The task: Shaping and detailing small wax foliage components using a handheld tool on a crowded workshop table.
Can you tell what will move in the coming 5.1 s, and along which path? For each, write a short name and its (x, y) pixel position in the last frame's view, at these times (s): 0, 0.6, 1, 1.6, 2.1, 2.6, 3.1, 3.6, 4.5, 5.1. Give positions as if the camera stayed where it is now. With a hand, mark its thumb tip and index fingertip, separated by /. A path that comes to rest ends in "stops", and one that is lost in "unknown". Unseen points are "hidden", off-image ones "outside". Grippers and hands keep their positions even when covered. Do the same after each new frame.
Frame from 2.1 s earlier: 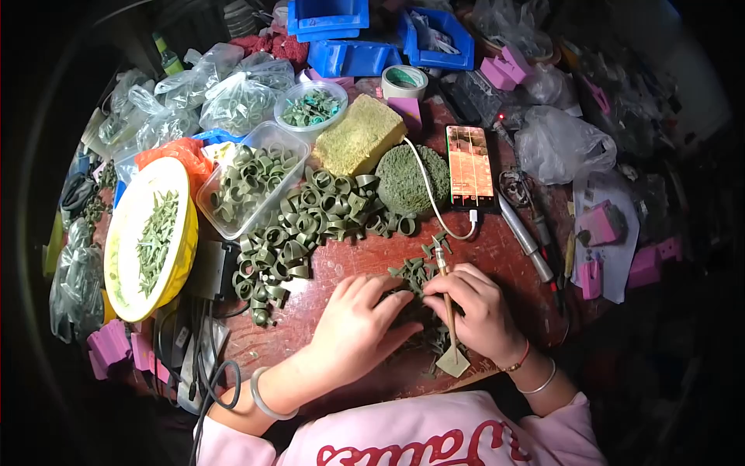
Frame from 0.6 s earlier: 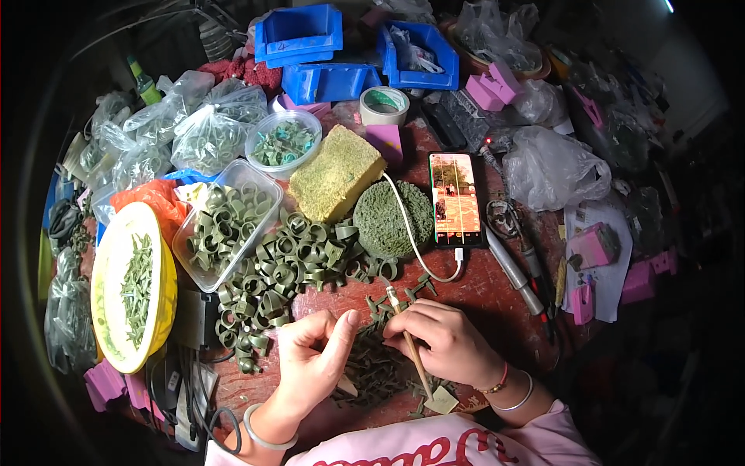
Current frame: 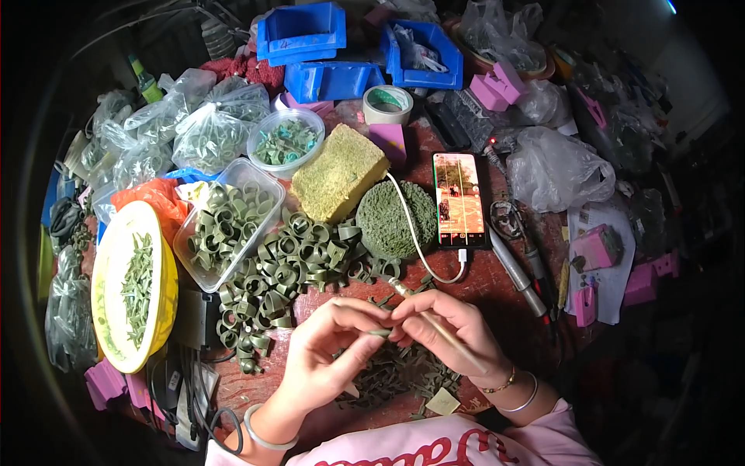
wooden-handled craft knife: (438, 327) (456, 332) (460, 336) (461, 336) (473, 332) (465, 321) (465, 314) (466, 311) (465, 315) (467, 321)
small green wax piece: (380, 333) (383, 341) (380, 345) (369, 346) (346, 315) (369, 316) (374, 320) (368, 322) (359, 317) (376, 323)
left hand: (377, 342)/(371, 327) (377, 348)/(376, 330) (374, 349)/(375, 338) (363, 349)/(363, 344) (354, 323)/(355, 299) (368, 326)/(377, 311) (368, 327)/(382, 308) (364, 332)/(373, 304) (355, 324)/(364, 303) (373, 331)/(380, 312)
right hand: (410, 325)/(396, 310) (407, 343)/(399, 331) (412, 350)/(402, 340) (419, 349)/(404, 342) (434, 336)/(422, 336) (442, 321)/(425, 309) (442, 313)/(424, 311) (447, 311)/(422, 314) (451, 313)/(420, 309) (426, 327)/(415, 315)

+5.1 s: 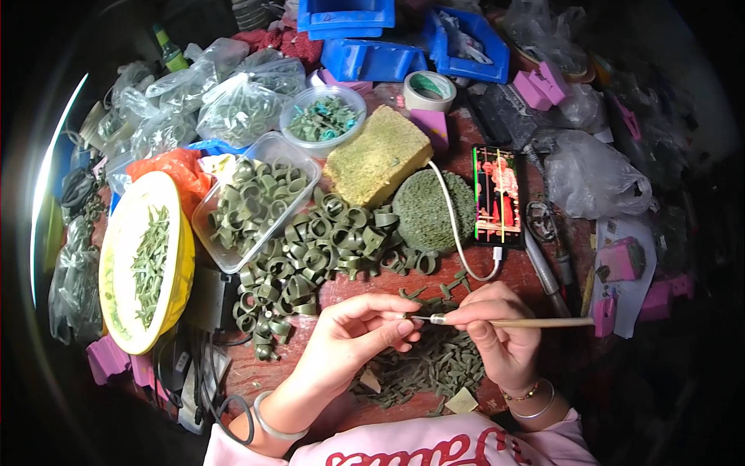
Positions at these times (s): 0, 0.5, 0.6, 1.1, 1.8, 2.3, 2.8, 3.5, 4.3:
wooden-handled craft knife: (505, 323) (511, 319) (509, 320) (499, 325) (496, 324) (499, 328) (499, 327) (504, 329) (483, 298)
small green wax piece: (407, 317) (407, 314) (407, 317) (410, 317) (414, 317) (415, 317) (416, 318) (398, 309) (394, 307)
right hand: (464, 326)/(452, 313) (487, 318)/(466, 312) (487, 318)/(466, 317) (473, 321)/(454, 314) (477, 325)/(456, 324) (472, 325)/(454, 316) (472, 325)/(455, 314) (481, 331)/(454, 315) (459, 299)/(457, 283)

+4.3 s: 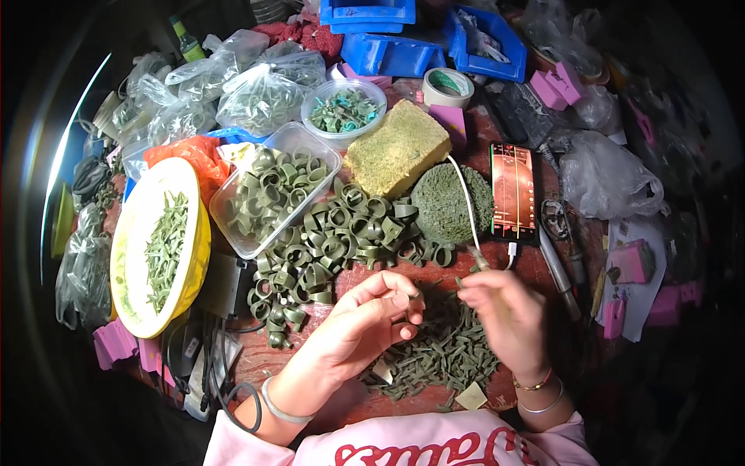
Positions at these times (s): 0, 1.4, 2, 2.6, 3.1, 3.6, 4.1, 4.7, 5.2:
wooden-handled craft knife: (498, 291) (510, 326) (522, 305) (510, 308) (510, 322) (506, 325) (510, 321) (516, 307) (448, 327)
small green wax piece: (459, 282) (426, 307) (422, 298) (422, 305) (422, 301) (421, 301) (422, 304) (408, 287) hidden
left hand: (404, 297)/(410, 291) (419, 314)/(428, 296) (417, 308)/(427, 284) (412, 312)/(433, 291) (412, 309)/(435, 285) (414, 310)/(435, 288) (414, 311)/(437, 289) (401, 290)/(419, 277) (414, 316)/(420, 299)
right hand: (475, 292)/(474, 275) (470, 320)/(462, 307) (498, 303)/(480, 295) (484, 309)/(465, 300) (473, 316)/(463, 304) (469, 322)/(457, 309) (474, 316)/(462, 301) (474, 299)/(463, 290) (441, 321)/(433, 312)

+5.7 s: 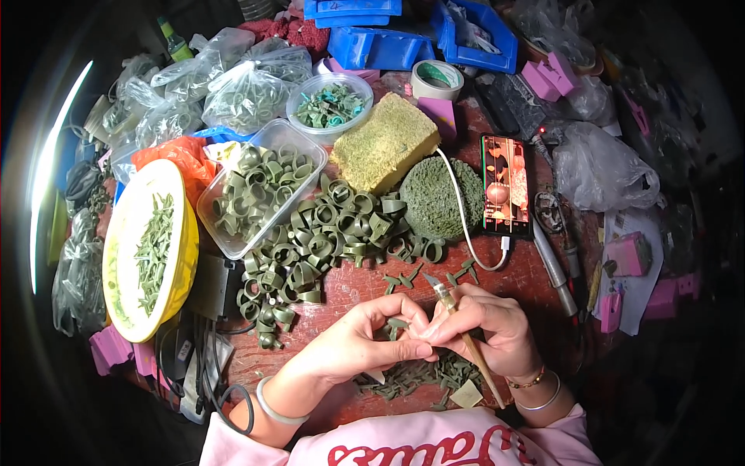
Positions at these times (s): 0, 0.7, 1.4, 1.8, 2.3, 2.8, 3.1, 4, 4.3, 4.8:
wooden-handled craft knife: (467, 340) (508, 319) (516, 309) (504, 312) (501, 316) (503, 314) (462, 314) (458, 314) (477, 326) (521, 309)
small green wax piece: hidden hidden hidden hidden hidden hidden hidden (437, 303) (430, 313) (423, 313)
left hand: (429, 343)/(427, 327) (416, 309)/(420, 288) (401, 304)/(418, 281) (400, 307)/(426, 281) (397, 307)/(426, 279) (400, 310)/(430, 287) (378, 287)/(395, 280) (394, 295)/(398, 290) (425, 324)/(425, 309) (417, 318)/(420, 292)
right hand: (436, 342)/(439, 330) (454, 315)/(449, 300) (471, 304)/(461, 292) (460, 312)/(451, 299) (459, 314)/(448, 297) (457, 311)/(448, 294) (445, 299)/(438, 283) (450, 309)/(451, 296) (439, 324)/(452, 301) (561, 285)/(469, 286)

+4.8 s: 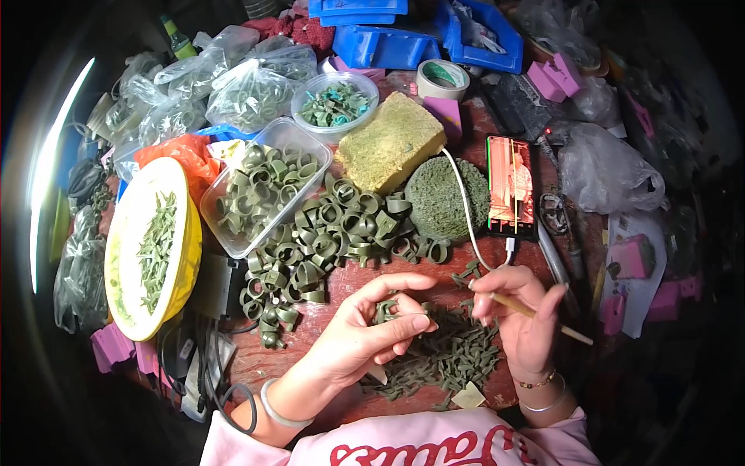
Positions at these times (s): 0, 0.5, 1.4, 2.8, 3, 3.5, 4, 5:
wooden-handled craft knife: (526, 311) (517, 317) (530, 303) (496, 343) (507, 331) (508, 318) (506, 323) (510, 313)
small green wax piece: (427, 315) (424, 308) (420, 304) (415, 301) (423, 307) (423, 304) (421, 303) (419, 309)
right hand: (567, 288)/(475, 287) (468, 313)/(462, 301) (494, 304)/(481, 298) (449, 326)/(443, 310) (455, 324)/(451, 312) (461, 316)/(455, 304) (456, 323)/(450, 308) (482, 323)/(459, 317)

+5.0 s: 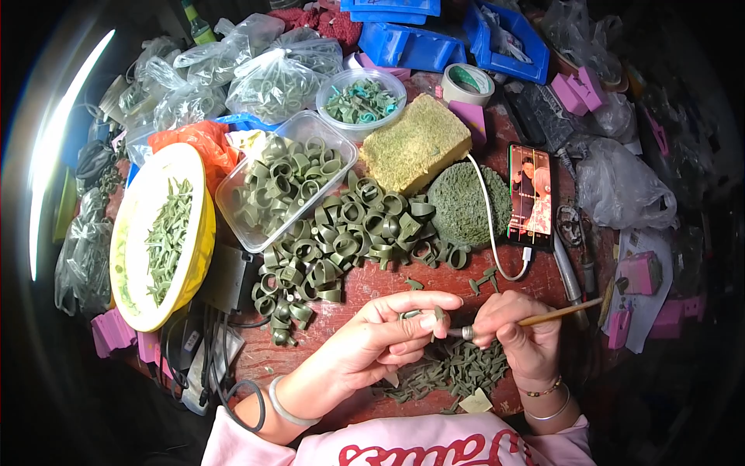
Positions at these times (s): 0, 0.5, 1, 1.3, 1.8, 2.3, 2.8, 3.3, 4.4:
wooden-handled craft knife: (529, 322) (564, 301) (479, 316) (501, 336) (520, 336) (531, 331) (544, 314) (538, 324) (535, 327)
small green wax piece: (439, 313) (412, 293) hidden hidden hidden hidden hidden hidden hidden
small green wax piece: hidden hidden hidden (452, 328) (447, 311) (444, 309) (443, 303) (446, 306) (445, 309)
left hand: (428, 321)/(450, 299) (421, 300)/(437, 279) (417, 294)/(421, 311) (455, 349)/(447, 324) (444, 330)/(449, 297) (443, 328)/(446, 302) (436, 317)/(444, 285) (438, 321)/(448, 294) (438, 319)/(450, 295)
right hand: (501, 330)/(478, 323) (535, 285)/(513, 279) (479, 304)/(476, 297) (470, 327)/(475, 314) (518, 339)/(491, 296) (481, 326)/(481, 308) (510, 310)/(499, 297) (496, 320)/(487, 307) (489, 319)/(484, 303)

